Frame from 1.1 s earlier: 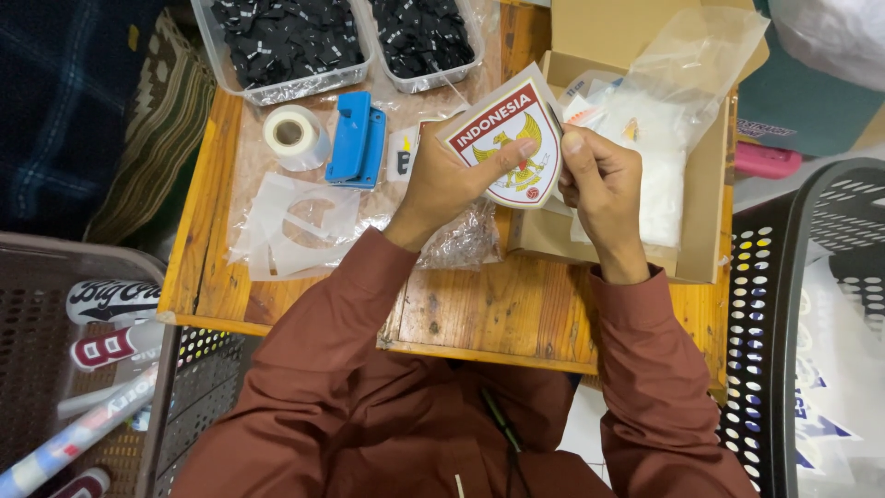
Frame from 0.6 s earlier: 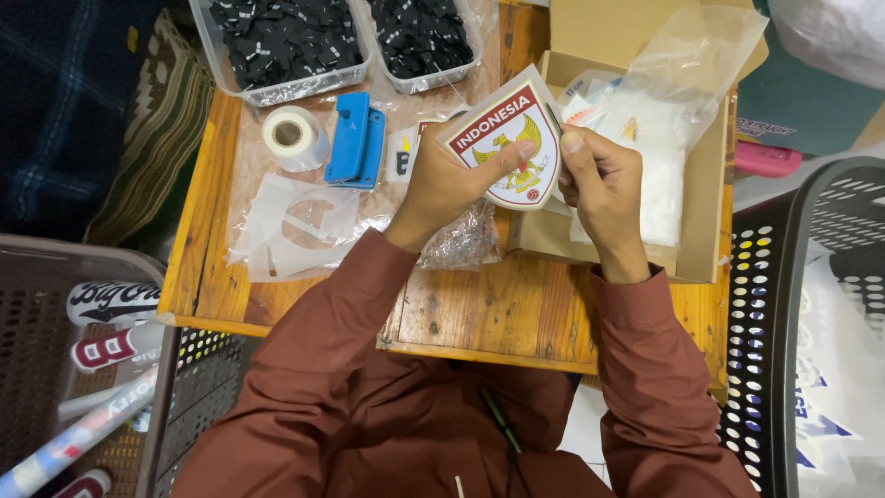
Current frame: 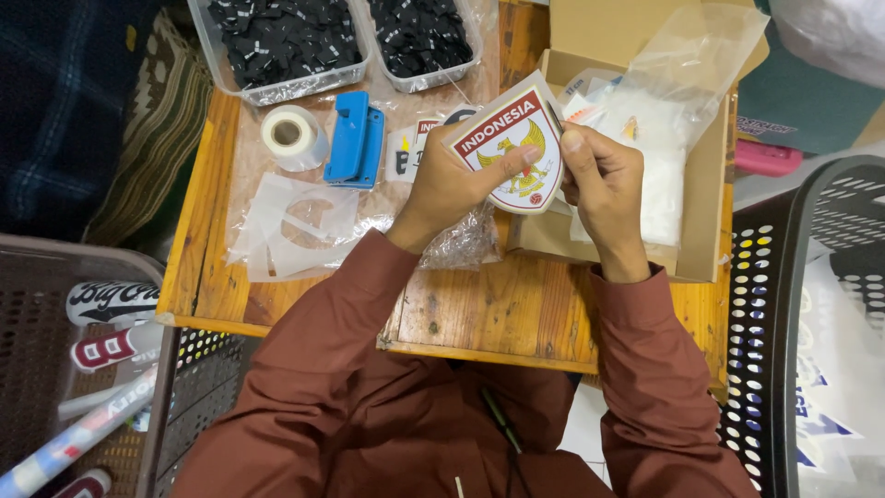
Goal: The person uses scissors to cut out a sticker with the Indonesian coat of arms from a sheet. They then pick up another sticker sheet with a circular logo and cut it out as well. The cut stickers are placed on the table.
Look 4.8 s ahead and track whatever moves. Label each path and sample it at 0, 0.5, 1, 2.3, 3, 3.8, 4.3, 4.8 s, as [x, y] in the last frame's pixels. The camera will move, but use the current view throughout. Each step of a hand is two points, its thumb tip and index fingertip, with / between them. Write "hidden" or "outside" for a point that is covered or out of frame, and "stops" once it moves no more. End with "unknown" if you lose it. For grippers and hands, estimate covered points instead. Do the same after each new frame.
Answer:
Indonesia coat of arms shield sticker: [512, 151] [514, 154] [519, 159] [529, 170] [532, 172] [531, 171] [530, 171] [516, 155]
small dark-bladed scissors: [559, 123] [560, 122] [561, 122] [565, 120] [565, 119] [565, 119] [562, 120] [594, 111]
left hand: [543, 161]/[533, 138] [544, 165]/[536, 141] [546, 170]/[538, 144] [552, 177]/[548, 135] [555, 178]/[553, 126] [553, 178]/[552, 127] [553, 177]/[549, 125] [541, 161]/[525, 108]
right hand: [573, 137]/[547, 130] [572, 135]/[546, 127] [575, 135]/[547, 128] [575, 129]/[542, 138] [578, 126]/[547, 152] [577, 127]/[546, 161] [574, 128]/[543, 156] [610, 115]/[577, 120]

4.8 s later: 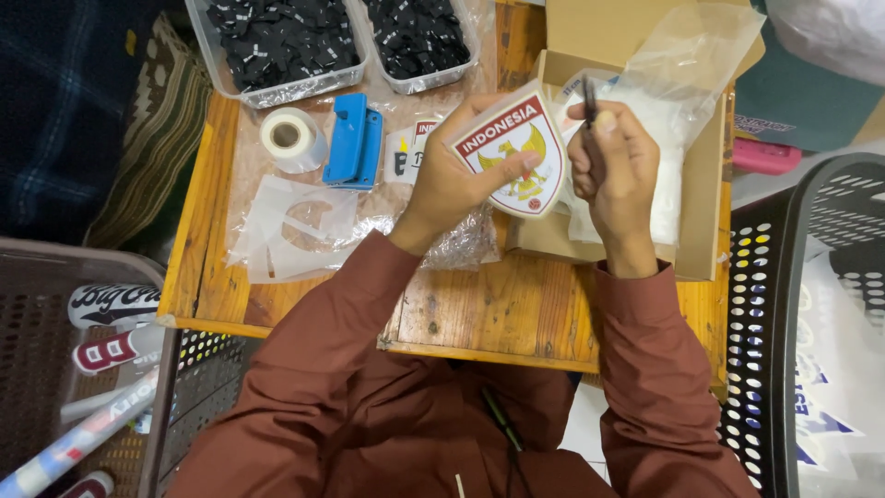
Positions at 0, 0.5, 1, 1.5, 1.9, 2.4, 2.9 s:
Indonesia coat of arms shield sticker: [513, 155] [471, 105] [394, 60] [334, 54] [124, 97] [142, 116] [337, 110]
small dark-bladed scissors: [590, 111] [675, 88] [585, 123] [592, 129] [470, 167] [336, 175] [449, 127]
translucent sticker sheet offcut: hidden [544, 150] [531, 157] [538, 154] [416, 235] [303, 237] hidden
left hand: [537, 161]/[522, 108] [483, 108]/[456, 90] [404, 56]/[398, 45] [355, 54]/[339, 35] [122, 76]/[86, 41] [148, 102]/[144, 83] [363, 123]/[343, 96]
right hand: [605, 115]/[573, 120] [639, 97]/[644, 115] [548, 139]/[581, 154] [549, 143]/[582, 143] [427, 219]/[462, 200] [329, 213]/[345, 181] [413, 133]/[409, 111]

